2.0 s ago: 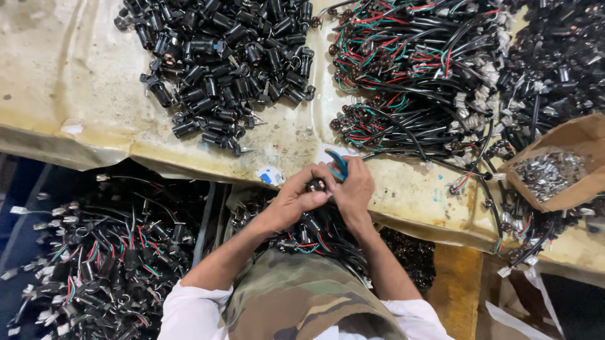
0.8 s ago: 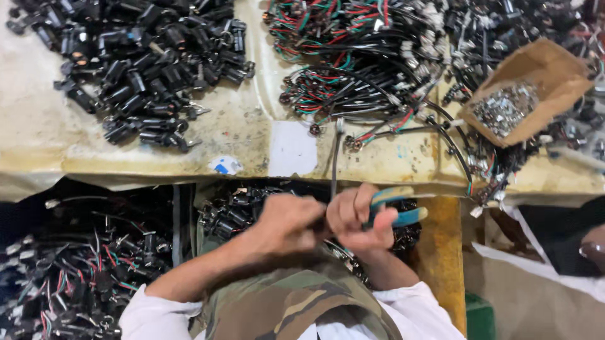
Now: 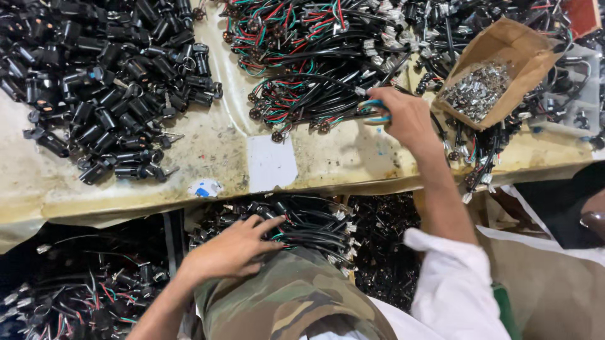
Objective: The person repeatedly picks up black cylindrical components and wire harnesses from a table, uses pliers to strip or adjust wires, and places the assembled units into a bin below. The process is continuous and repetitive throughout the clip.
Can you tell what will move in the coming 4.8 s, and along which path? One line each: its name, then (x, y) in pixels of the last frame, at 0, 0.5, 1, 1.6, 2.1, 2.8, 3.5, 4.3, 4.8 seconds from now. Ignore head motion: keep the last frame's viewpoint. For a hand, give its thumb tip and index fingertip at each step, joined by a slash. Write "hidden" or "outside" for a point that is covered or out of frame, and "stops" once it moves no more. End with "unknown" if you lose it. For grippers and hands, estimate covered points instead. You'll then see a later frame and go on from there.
blue-handled pliers: (380, 111) (496, 23) (280, 162) (288, 163) (302, 208) (368, 230) (328, 137) (281, 166) (287, 173)
black cylindrical key switch: hidden hidden hidden (250, 149) (274, 217) (308, 260) (263, 265) hidden hidden
black wire harness: hidden hidden (290, 92) (291, 99) (287, 203) (314, 195) (313, 266) hidden hidden
black cylindrical key switch: hidden hidden hidden hidden hidden hidden hidden (220, 119) (240, 170)
left hand: (257, 267)/(284, 243) (222, 83)/(203, 54) (224, 122)/(203, 110) (253, 160)/(250, 138) (289, 235)/(291, 217) (325, 272)/(315, 251) (277, 278)/(290, 256) (221, 128)/(213, 114) (253, 181)/(245, 165)
right hand: (376, 111)/(372, 102) outside/(495, 2) (275, 166)/(278, 153) (282, 170)/(286, 157) (298, 222)/(291, 205) (403, 237)/(357, 248) (295, 145)/(306, 137) (278, 179)/(279, 162) (280, 183)/(284, 165)

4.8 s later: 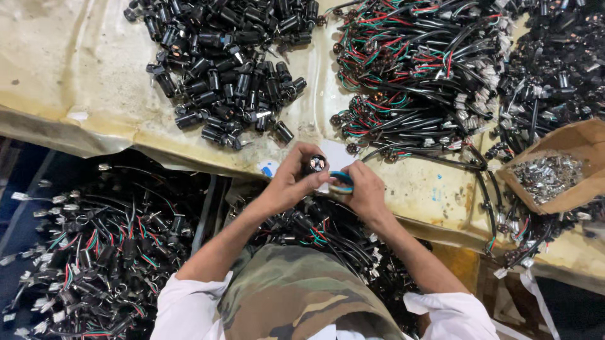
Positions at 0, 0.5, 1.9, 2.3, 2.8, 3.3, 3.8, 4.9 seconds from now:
blue-handled pliers: (344, 183) (368, 222) (342, 171) (340, 181) (419, 218) (417, 216) (381, 217) (413, 195)
black cylindrical key switch: (318, 163) (332, 233) hidden hidden hidden hidden hidden hidden
black wire harness: (383, 151) (334, 176) hidden hidden hidden hidden hidden hidden
black cylindrical key switch: hidden hidden hidden (316, 110) (325, 174) (326, 188) (332, 219) (307, 226)
black wire harness: hidden hidden (400, 154) (396, 158) (392, 147) (386, 156) (347, 170) (345, 248)
black wire harness: hidden hidden hidden hidden (439, 158) (439, 158) (439, 158) (442, 173)
left hand: (326, 178)/(323, 161) (340, 245)/(342, 234) (316, 93)/(310, 79) (325, 123)/(318, 102) (314, 170)/(333, 174) (337, 199)/(345, 185) (344, 235)/(340, 220) (297, 272)/(322, 242)
right hand: (334, 189)/(344, 176) (339, 223)/(346, 214) (334, 180)/(345, 167) (343, 189)/(344, 171) (372, 204)/(388, 195) (372, 201)/(384, 200) (359, 221)/(371, 211) (409, 180)/(414, 175)

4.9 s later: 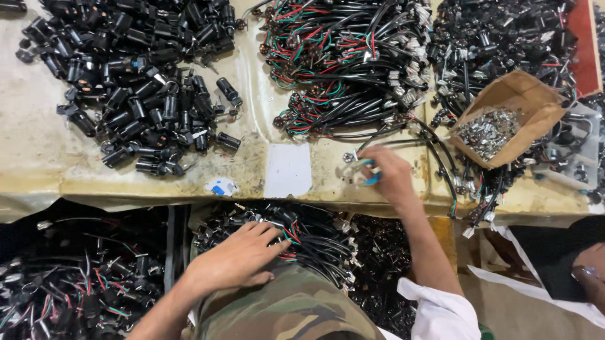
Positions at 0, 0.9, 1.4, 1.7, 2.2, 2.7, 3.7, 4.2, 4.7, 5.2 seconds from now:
blue-handled pliers: (369, 172) (309, 165) (366, 178) (328, 219) (377, 231) (383, 212) (455, 124) (297, 168) (324, 160) (319, 207)
black cylindrical key switch: hidden (246, 83) (295, 173) (298, 229) (314, 257) (321, 262) hidden hidden hidden hidden
black wire harness: (389, 144) (360, 153) (345, 151) (293, 161) (313, 187) (317, 193) hidden hidden hidden hidden
black cylindrical key switch: (227, 142) (227, 142) (227, 142) (227, 142) (227, 142) (227, 142) (227, 142) (256, 147) (269, 167) (285, 220)
black wire harness: hidden hidden hidden hidden hidden hidden hidden (341, 121) (348, 118) (289, 164)
left hand: (269, 278)/(288, 241) (251, 105)/(244, 83) (307, 191)/(304, 171) (306, 240)/(299, 225) (328, 263)/(320, 247) (332, 268)/(316, 257) (245, 180)/(257, 157) (266, 160)/(256, 142) (271, 175)/(278, 151) (299, 240)/(298, 225)
right hand: (362, 157)/(365, 152) (311, 174)/(313, 155) (323, 183)/(333, 170) (313, 226)/(310, 213) (429, 245)/(374, 241) (416, 199)/(379, 225) (422, 115)/(417, 113) (291, 183)/(295, 160) (307, 169)/(312, 157) (299, 216)/(304, 209)

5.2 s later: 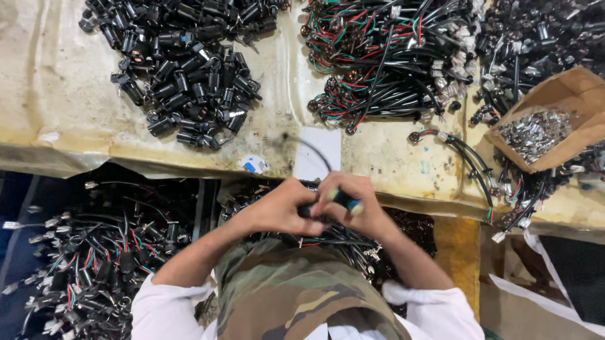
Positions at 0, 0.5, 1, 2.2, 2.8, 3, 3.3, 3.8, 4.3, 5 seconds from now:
blue-handled pliers: (344, 200) (378, 200) (381, 197) (406, 80) (397, 129) (383, 109) (367, 143) (398, 143) (348, 147) (314, 152)
black cylindrical key switch: (308, 210) (318, 203) (312, 202) hidden hidden hidden hidden hidden hidden hidden
black wire harness: (317, 154) (375, 138) (332, 153) (350, 208) hidden hidden hidden hidden hidden hidden
bunch of wire harnesses: hidden hidden (378, 96) (378, 96) (386, 92) (391, 88) (375, 114) (377, 99) stops
left hand: (320, 231)/(320, 216) (326, 218)/(333, 204) (329, 215)/(321, 202) (309, 193)/(323, 178) (395, 39)/(430, 21) (410, 12)/outside (402, 46)/(431, 23) (202, 130)/(178, 76) (250, 126)/(223, 99) (281, 124)/(272, 102)
right hand: (323, 207)/(328, 201) (336, 204)/(349, 197) (358, 201)/(360, 194) (396, 79)/(405, 82) (384, 126)/(398, 117) (374, 115)/(386, 100) (366, 133)/(372, 123) (378, 145)/(386, 129) (350, 151)/(342, 132) (320, 159)/(319, 143)

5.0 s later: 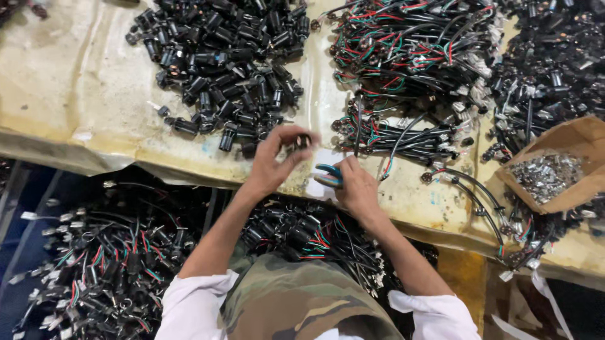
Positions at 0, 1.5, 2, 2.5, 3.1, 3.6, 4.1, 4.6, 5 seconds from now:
blue-handled pliers: (332, 176) (417, 252) (381, 112) (487, 81) (333, 175) (336, 170) (356, 224) (430, 255) (446, 227)
black cylindrical key switch: (301, 143) (351, 253) (323, 211) hidden hidden hidden hidden hidden hidden
black wire harness: (358, 127) (336, 210) (386, 249) hidden hidden hidden hidden hidden hidden
black cylindrical key switch: hidden (260, 142) (260, 142) (253, 140) (296, 172) (305, 182) (324, 223) (354, 261) (343, 254)
black wire harness: hidden hidden hidden hidden (338, 136) (338, 124) (321, 178) (347, 211) (347, 216)
left hand: (306, 147)/(301, 126) (363, 268)/(352, 249) (319, 259)/(327, 245) (260, 160)/(256, 135) (285, 160)/(304, 164) (306, 173)/(311, 173) (336, 240)/(339, 226) (359, 270)/(349, 256) (347, 281)/(347, 266)
right hand: (338, 182)/(338, 167) (431, 265)/(398, 261) (383, 122)/(394, 111) (497, 74)/(487, 62) (336, 183)/(333, 163) (344, 181)/(339, 164) (349, 226)/(353, 213) (457, 271)/(412, 259) (449, 241)/(421, 240)

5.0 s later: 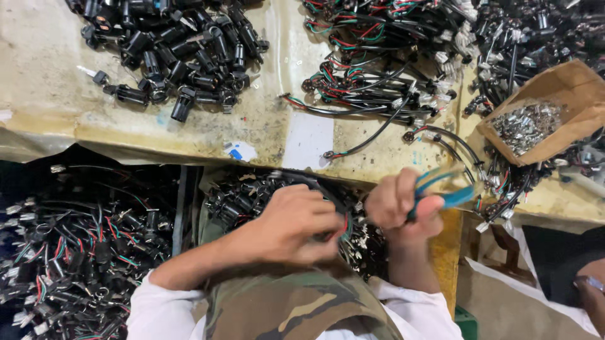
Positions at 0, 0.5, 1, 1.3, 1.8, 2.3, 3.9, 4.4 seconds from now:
blue-handled pliers: (430, 195) (424, 143) (312, 150) (319, 149) (389, 193) (410, 218) (327, 148) (317, 148)
black cylindrical key switch: (181, 107) (181, 107) (182, 86) (287, 151) (316, 191) (319, 216) hidden hidden
black wire harness: hidden hidden (340, 95) (347, 96) (399, 110) (315, 152) hidden hidden
black cylindrical key switch: hidden hidden (228, 100) (228, 100) (228, 100) (228, 100) (239, 107) (295, 137)
black wire harness: hidden hidden hidden hidden hidden hidden (353, 56) (346, 87)
left hand: (329, 255)/(329, 241) (281, 225)/(298, 199) (207, 99)/(192, 82) (275, 143)/(296, 147) (325, 210)/(332, 190) (332, 225)/(323, 214) (246, 118)/(236, 97) (289, 143)/(301, 124)
right hand: (433, 209)/(404, 208) (402, 138)/(404, 136) (313, 161)/(314, 146) (319, 161)/(319, 144) (350, 191)/(356, 182) (400, 227)/(384, 212) (327, 151)/(322, 136) (323, 157)/(320, 138)

